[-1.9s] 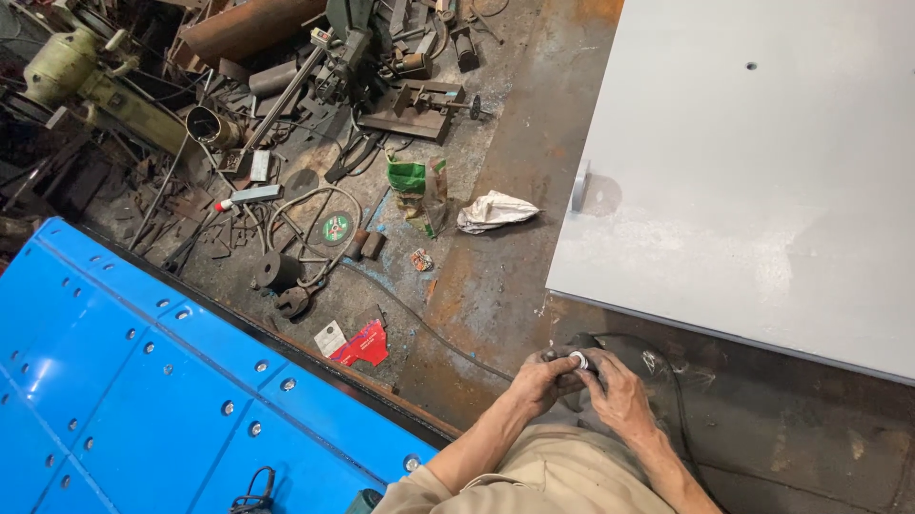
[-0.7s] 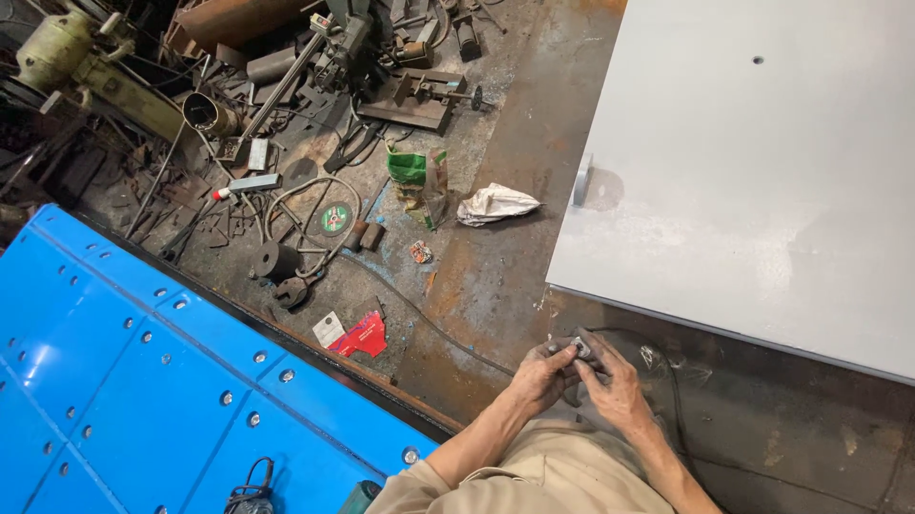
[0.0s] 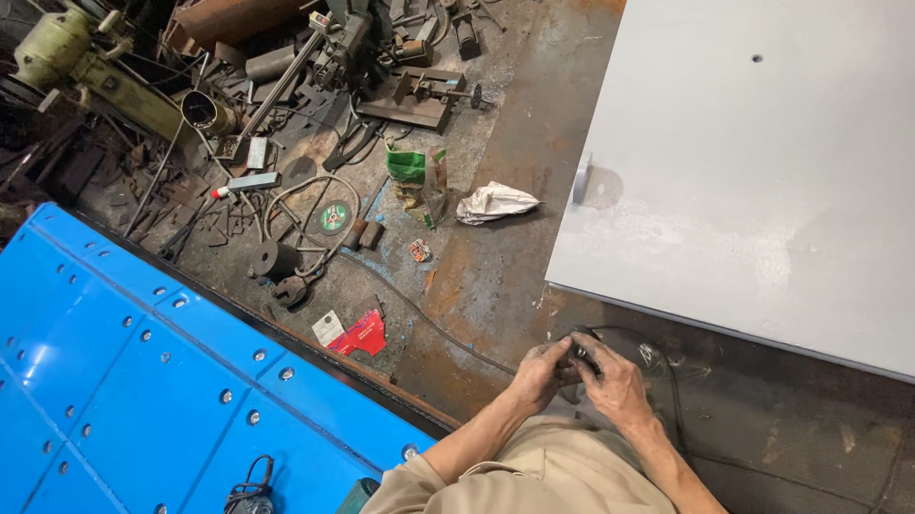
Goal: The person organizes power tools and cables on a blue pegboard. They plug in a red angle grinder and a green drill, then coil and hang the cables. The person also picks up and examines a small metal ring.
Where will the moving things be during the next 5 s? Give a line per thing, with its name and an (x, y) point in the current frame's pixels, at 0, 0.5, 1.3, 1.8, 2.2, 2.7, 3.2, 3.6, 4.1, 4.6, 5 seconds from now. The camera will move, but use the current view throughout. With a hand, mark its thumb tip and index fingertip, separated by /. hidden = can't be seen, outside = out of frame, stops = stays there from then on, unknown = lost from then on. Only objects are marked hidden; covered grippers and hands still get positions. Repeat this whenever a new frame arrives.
small metal washers and fasteners: (578, 351) (585, 351) (578, 347) (572, 356) (578, 354) (572, 361) (569, 366) (563, 367) (579, 356) (582, 354) (583, 362)
left hand: (566, 342)/(579, 348) (575, 346)/(592, 354) (573, 348)/(582, 342) (562, 344)/(578, 333) (570, 341)/(586, 334) (555, 337)/(576, 338) (558, 337)/(580, 340) (546, 329)/(570, 337) (571, 343)/(584, 351) (572, 351)/(579, 342) (577, 354)/(580, 342)
right hand: (579, 362)/(579, 334) (590, 355)/(589, 338) (586, 357)/(587, 340) (582, 362)/(578, 344) (584, 364)/(584, 350) (574, 374)/(573, 345) (578, 370)/(577, 353) (559, 377)/(560, 352) (581, 362)/(582, 340) (583, 361)/(585, 345) (586, 365)/(586, 349)

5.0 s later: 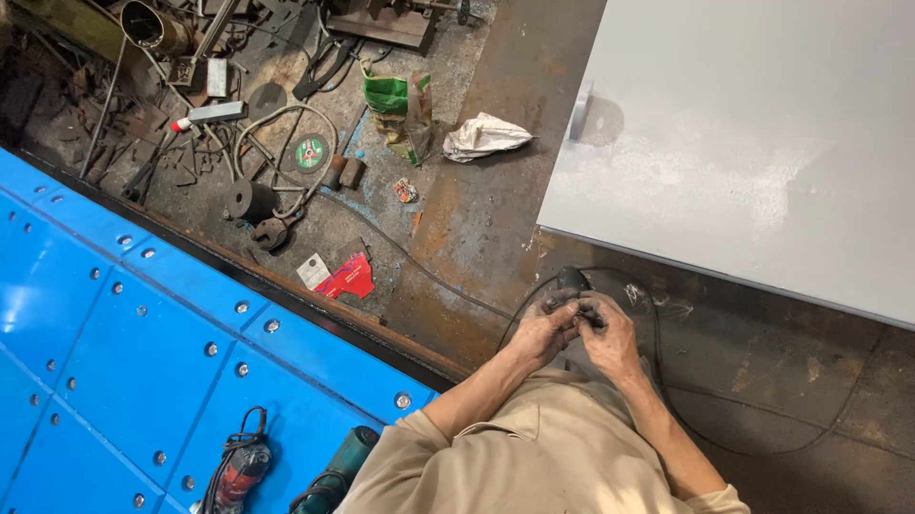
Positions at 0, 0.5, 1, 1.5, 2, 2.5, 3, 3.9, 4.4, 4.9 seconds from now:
left hand: (571, 307)/(575, 294) (565, 305)/(570, 299) (564, 306)/(569, 298) (562, 305)/(563, 292) (568, 308)/(570, 300) (565, 311)/(569, 302) (566, 315)/(574, 309) (554, 306)/(565, 304) (562, 316)/(566, 297) (564, 313)/(564, 311)
right hand: (581, 318)/(582, 302) (575, 317)/(578, 302) (582, 314)/(582, 297) (574, 321)/(579, 291) (579, 317)/(583, 295) (582, 315)/(585, 305) (577, 315)/(577, 304) (567, 324)/(572, 301) (566, 331)/(569, 308) (576, 324)/(577, 305)

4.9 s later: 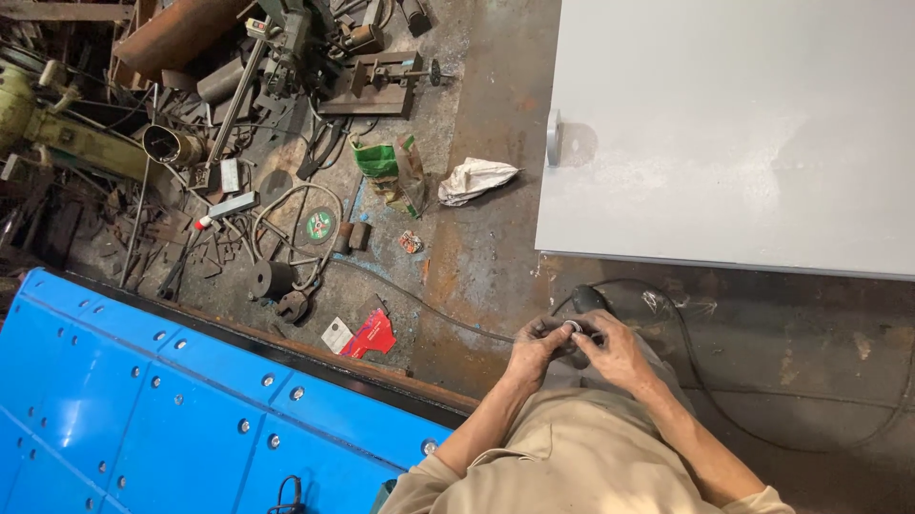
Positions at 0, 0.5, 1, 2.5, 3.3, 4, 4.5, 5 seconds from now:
small metal washers and fasteners: (572, 327) (570, 332) (573, 332) (577, 335) (578, 338) (534, 338) (539, 337) (545, 336)
left hand: (566, 329)/(566, 327) (563, 328)/(571, 325) (568, 334)/(569, 323) (570, 335)/(578, 337) (566, 333)/(575, 338) (533, 336)/(535, 334) (550, 317)/(564, 312) (527, 310)/(544, 320)

